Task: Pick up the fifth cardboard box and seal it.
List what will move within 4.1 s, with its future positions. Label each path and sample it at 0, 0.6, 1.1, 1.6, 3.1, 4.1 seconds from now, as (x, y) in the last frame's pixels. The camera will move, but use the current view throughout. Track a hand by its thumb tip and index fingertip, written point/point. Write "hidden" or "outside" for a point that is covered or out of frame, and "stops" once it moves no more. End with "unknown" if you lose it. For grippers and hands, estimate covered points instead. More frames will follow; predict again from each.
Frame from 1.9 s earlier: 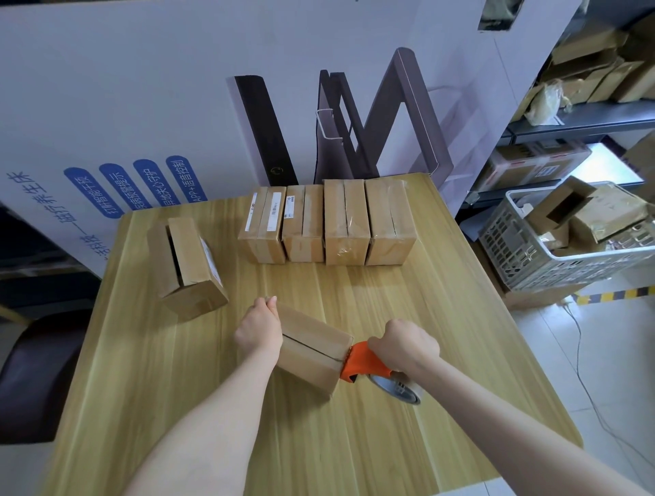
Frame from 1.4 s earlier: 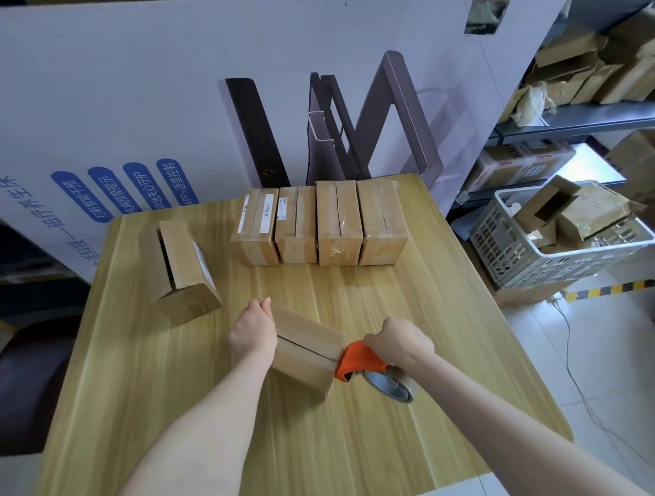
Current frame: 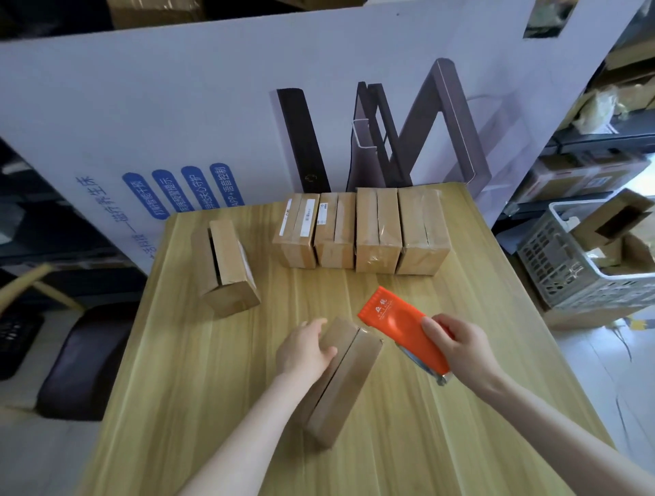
orange tape dispenser: (406, 329) (421, 355) (426, 359) (422, 367) (448, 361) (421, 359)
long brown cardboard box: (337, 380) (339, 396) (339, 396) (339, 396) (339, 396) (338, 378)
left hand: (336, 342)/(323, 321) (377, 318)/(384, 326) (377, 321)/(378, 328) (373, 323)/(372, 326) (330, 304)/(330, 306) (327, 312)/(332, 312)
right hand: (423, 321)/(424, 341) (442, 347)/(445, 364) (445, 350)/(447, 366) (442, 359)/(445, 375) (459, 348)/(473, 369) (427, 338)/(442, 356)

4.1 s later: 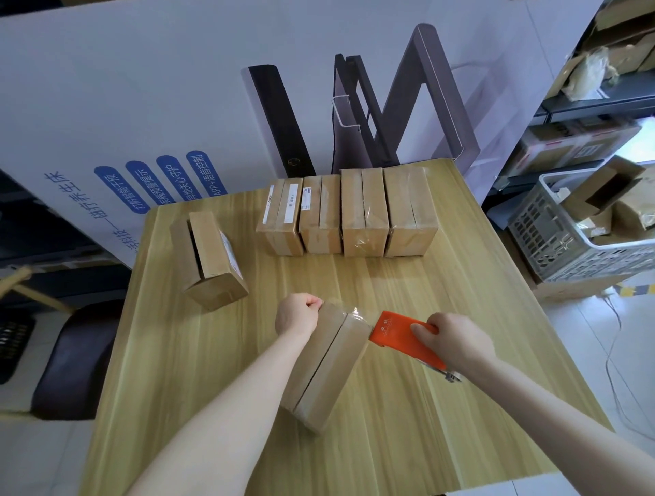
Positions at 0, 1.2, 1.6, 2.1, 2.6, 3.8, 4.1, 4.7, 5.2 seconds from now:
orange tape dispenser: (410, 342) (391, 350) (399, 301) (402, 303) (380, 307) (394, 300) (379, 307) (373, 310) (369, 304)
long brown cardboard box: (325, 366) (330, 370) (369, 365) (361, 339) (357, 340) (328, 336) (320, 342) stops
left hand: (315, 299)/(320, 299) (314, 308)/(313, 331) (312, 319)/(293, 308) (361, 324)/(352, 311) (326, 306)/(315, 282) (302, 327)/(293, 313) (327, 276)/(330, 276) (332, 281)/(332, 281) (308, 279)/(313, 270)
right hand: (416, 320)/(431, 337) (395, 329)/(407, 348) (407, 284)/(423, 299) (413, 287)/(426, 305) (398, 295)/(405, 323) (411, 292)/(414, 317) (397, 301)/(400, 320) (390, 302)/(397, 320) (385, 291)/(395, 312)

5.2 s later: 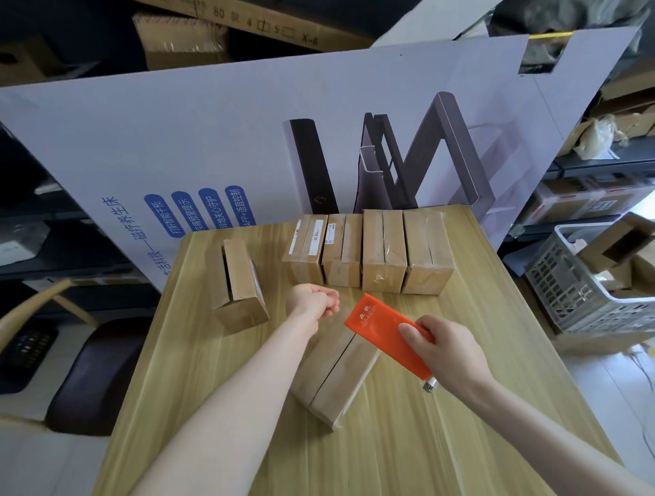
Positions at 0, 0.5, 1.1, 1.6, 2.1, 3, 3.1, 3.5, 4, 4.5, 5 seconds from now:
orange tape dispenser: (389, 334) (431, 353) (427, 349) (416, 342) (409, 338) (401, 314) (397, 312) (403, 335) (403, 335) (403, 338) (402, 309)
long brown cardboard box: (336, 370) (336, 370) (336, 370) (344, 370) (345, 367) (381, 371) (387, 369) (388, 370) (384, 370) (385, 373) (363, 325)
left hand: (331, 308)/(336, 300) (318, 300)/(321, 294) (336, 302)/(338, 301) (334, 305)/(331, 303) (346, 305)/(341, 307) (325, 345)/(331, 358) (336, 351)/(338, 359) (359, 328)/(358, 309) (366, 335)/(348, 311) (362, 337)/(355, 328) (319, 313)/(292, 311)
right hand: (405, 322)/(413, 344) (446, 344)/(456, 366) (431, 330)/(443, 347) (421, 322)/(437, 341) (416, 319)/(432, 337) (411, 305)/(425, 319) (411, 304)/(420, 320) (421, 324)/(424, 352) (422, 325)/(426, 352) (420, 326)/(425, 353) (420, 300)/(419, 326)

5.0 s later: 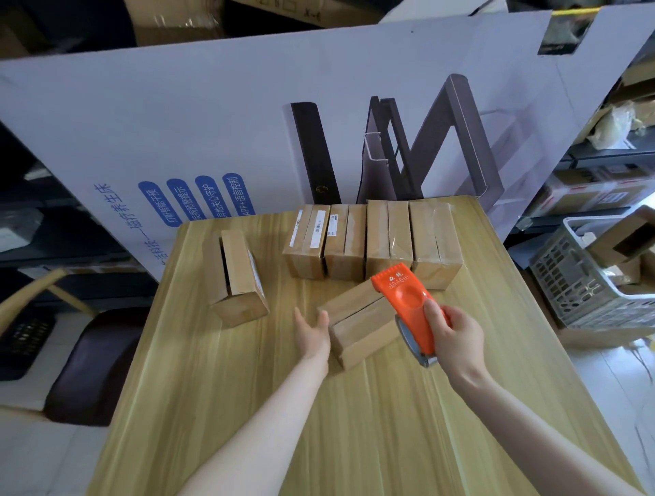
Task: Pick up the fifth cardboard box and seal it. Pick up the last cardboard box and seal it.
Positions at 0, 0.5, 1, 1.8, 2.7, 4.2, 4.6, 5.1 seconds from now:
orange tape dispenser: (409, 308) (381, 313) (350, 315) (320, 336) (264, 380) (278, 389) (281, 384) (279, 383)
small cardboard box with side label: (235, 277) (233, 268) (251, 284) (253, 362) (237, 397) stops
left hand: (320, 309)/(293, 306) (255, 276)/(224, 266) (256, 313)/(241, 286) (263, 378)/(262, 342) (230, 345)/(235, 349) (186, 359)/(183, 359) (197, 367)/(193, 370) (208, 373)/(217, 367)
right hand: (429, 299)/(427, 326) (402, 307)/(397, 330) (370, 309)/(364, 327) (337, 322)/(340, 347) (281, 371)/(282, 393) (282, 372)/(301, 388) (279, 365)/(299, 374) (276, 360)/(299, 367)

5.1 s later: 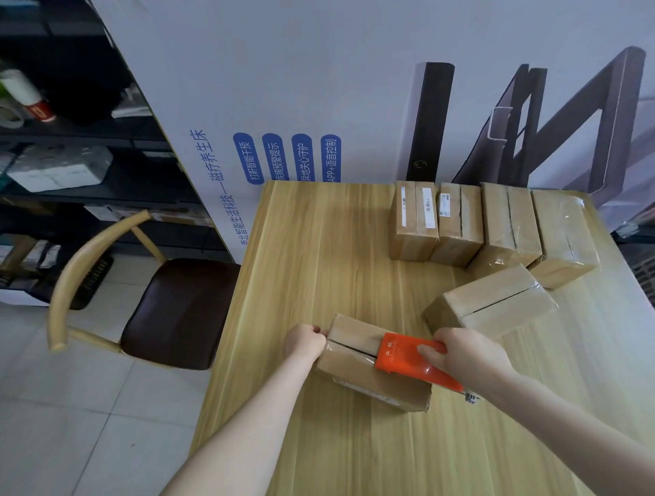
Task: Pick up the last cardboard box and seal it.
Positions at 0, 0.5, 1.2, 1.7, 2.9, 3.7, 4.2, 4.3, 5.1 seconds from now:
orange tape dispenser: (418, 361) (419, 365) (454, 388) (505, 409) (472, 389) (470, 394) (463, 389) (463, 389) (474, 365)
small cardboard box with side label: (372, 364) (378, 369) (388, 367) (394, 368) (390, 368) (382, 373) (379, 371) (379, 370) (389, 426)
left hand: (320, 338)/(324, 333) (368, 314)/(362, 300) (372, 323)/(363, 320) (371, 323)/(363, 333) (372, 324)/(362, 332) (373, 329)/(361, 331) (420, 356)/(407, 350) (422, 356)/(408, 349) (387, 353)/(368, 337)
right hand: (419, 338)/(438, 348) (426, 345)/(441, 358) (464, 376)/(481, 391) (516, 399)/(529, 417) (471, 353)/(488, 371) (480, 365)/(485, 375) (471, 356)/(470, 360) (473, 358)/(472, 361) (494, 356)/(507, 388)

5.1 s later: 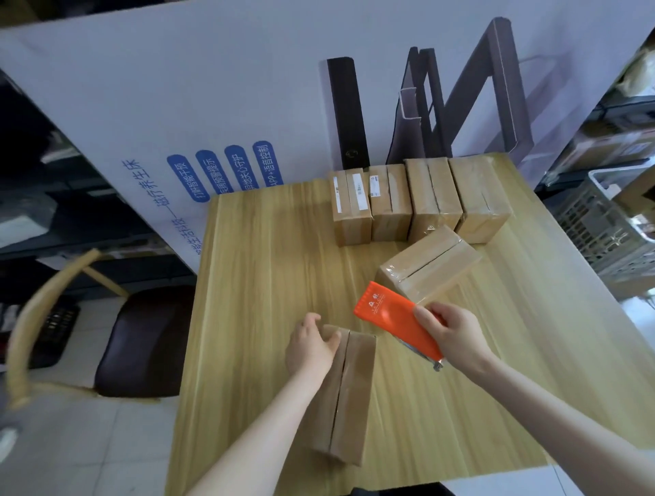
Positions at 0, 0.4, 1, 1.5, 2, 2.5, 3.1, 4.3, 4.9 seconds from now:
orange tape dispenser: (399, 320) (397, 329) (385, 338) (375, 336) (370, 328) (418, 334) (428, 331) (419, 343) (412, 341)
left hand: (335, 330)/(318, 320) (335, 291)/(356, 305) (339, 318)/(348, 313) (331, 310)/(339, 311) (317, 308)/(328, 303) (294, 305)/(301, 303) (301, 299)/(306, 302) (316, 323)/(320, 325) (341, 322)/(341, 331)
right hand: (416, 308)/(427, 332) (416, 317)/(421, 336) (403, 327)/(407, 342) (389, 326)/(395, 339) (382, 316)/(393, 329) (433, 323)/(443, 340) (435, 312)/(452, 331) (423, 323)/(437, 337) (415, 319)/(431, 329)

